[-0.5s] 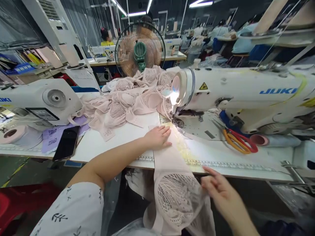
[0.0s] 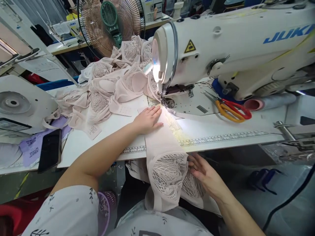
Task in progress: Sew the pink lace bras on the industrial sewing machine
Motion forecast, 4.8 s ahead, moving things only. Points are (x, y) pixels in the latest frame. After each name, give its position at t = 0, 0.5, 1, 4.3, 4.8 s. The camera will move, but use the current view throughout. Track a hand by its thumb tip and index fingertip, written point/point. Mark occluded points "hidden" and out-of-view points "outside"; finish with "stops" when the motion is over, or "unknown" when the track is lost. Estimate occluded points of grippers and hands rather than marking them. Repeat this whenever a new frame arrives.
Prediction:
pink lace bra: (170, 174) (172, 171) (168, 170) (178, 155) (173, 146)
right hand: (193, 168)/(188, 151) (209, 166)/(203, 167) (179, 151)/(190, 160) unknown

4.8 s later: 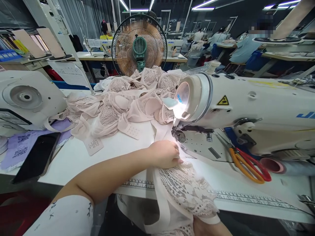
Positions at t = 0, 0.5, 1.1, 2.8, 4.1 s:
pink lace bra: (182, 191) (177, 181) (166, 169) (157, 180) (159, 166)
left hand: (182, 162)/(175, 161) (183, 160)/(176, 160) (181, 155)/(174, 149) unknown

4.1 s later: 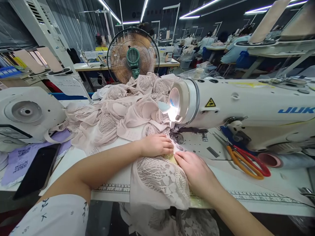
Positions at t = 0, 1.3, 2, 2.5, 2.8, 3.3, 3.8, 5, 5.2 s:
pink lace bra: (160, 169) (154, 152) (162, 155) (154, 154) (155, 152) (162, 162) (165, 163) (162, 151) (165, 153)
left hand: (167, 153)/(172, 154) (162, 131)/(166, 132) (184, 141)/(170, 140) (167, 139)/(159, 134) (162, 134)/(158, 133) (160, 146)/(166, 145) (163, 149)/(167, 144) (157, 130)/(162, 130) (164, 140)/(160, 133)
right hand: (181, 165)/(173, 156) (183, 161)/(171, 149) (179, 166)/(184, 147) (171, 165)/(172, 170) (170, 161)/(172, 169) (180, 163)/(174, 155) (184, 159)/(175, 153) (186, 159)/(177, 157) (185, 160)/(178, 158)

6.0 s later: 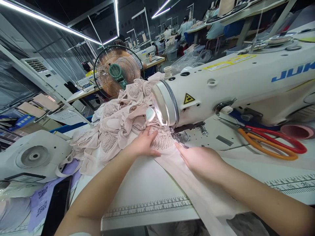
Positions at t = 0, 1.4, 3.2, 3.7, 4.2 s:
pink lace bra: (165, 144) (161, 139) (155, 131) (153, 130) (150, 129)
left hand: (160, 157)/(157, 130) (202, 201)/(196, 176) (175, 170)/(181, 160) (172, 158)/(177, 151) (172, 154)/(175, 147)
right hand: (188, 158)/(176, 142) (218, 189)/(209, 184) (201, 165)/(187, 158) (195, 162)/(185, 152) (194, 159)/(185, 151)

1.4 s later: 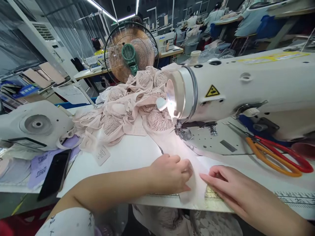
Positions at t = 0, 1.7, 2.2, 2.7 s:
pink lace bra: (163, 131) (159, 122) (157, 121) (155, 120)
left hand: (192, 194)/(191, 172) (172, 162)/(180, 155) (172, 151)/(178, 146) (172, 147)/(176, 141)
right hand: (211, 186)/(202, 181) (198, 162)/(185, 154) (193, 158)/(185, 148) (192, 156)/(185, 147)

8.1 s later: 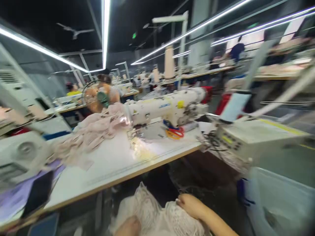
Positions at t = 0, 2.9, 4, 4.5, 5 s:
pink lace bra: (157, 216) (137, 160) (134, 182) (137, 179) (135, 169)
left hand: (146, 227)/(146, 221) (131, 174)/(134, 167) (138, 211)/(149, 213) (145, 219)/(156, 219) (131, 183)/(141, 187)
right hand: (175, 199)/(178, 205) (165, 190)/(163, 189) unknown

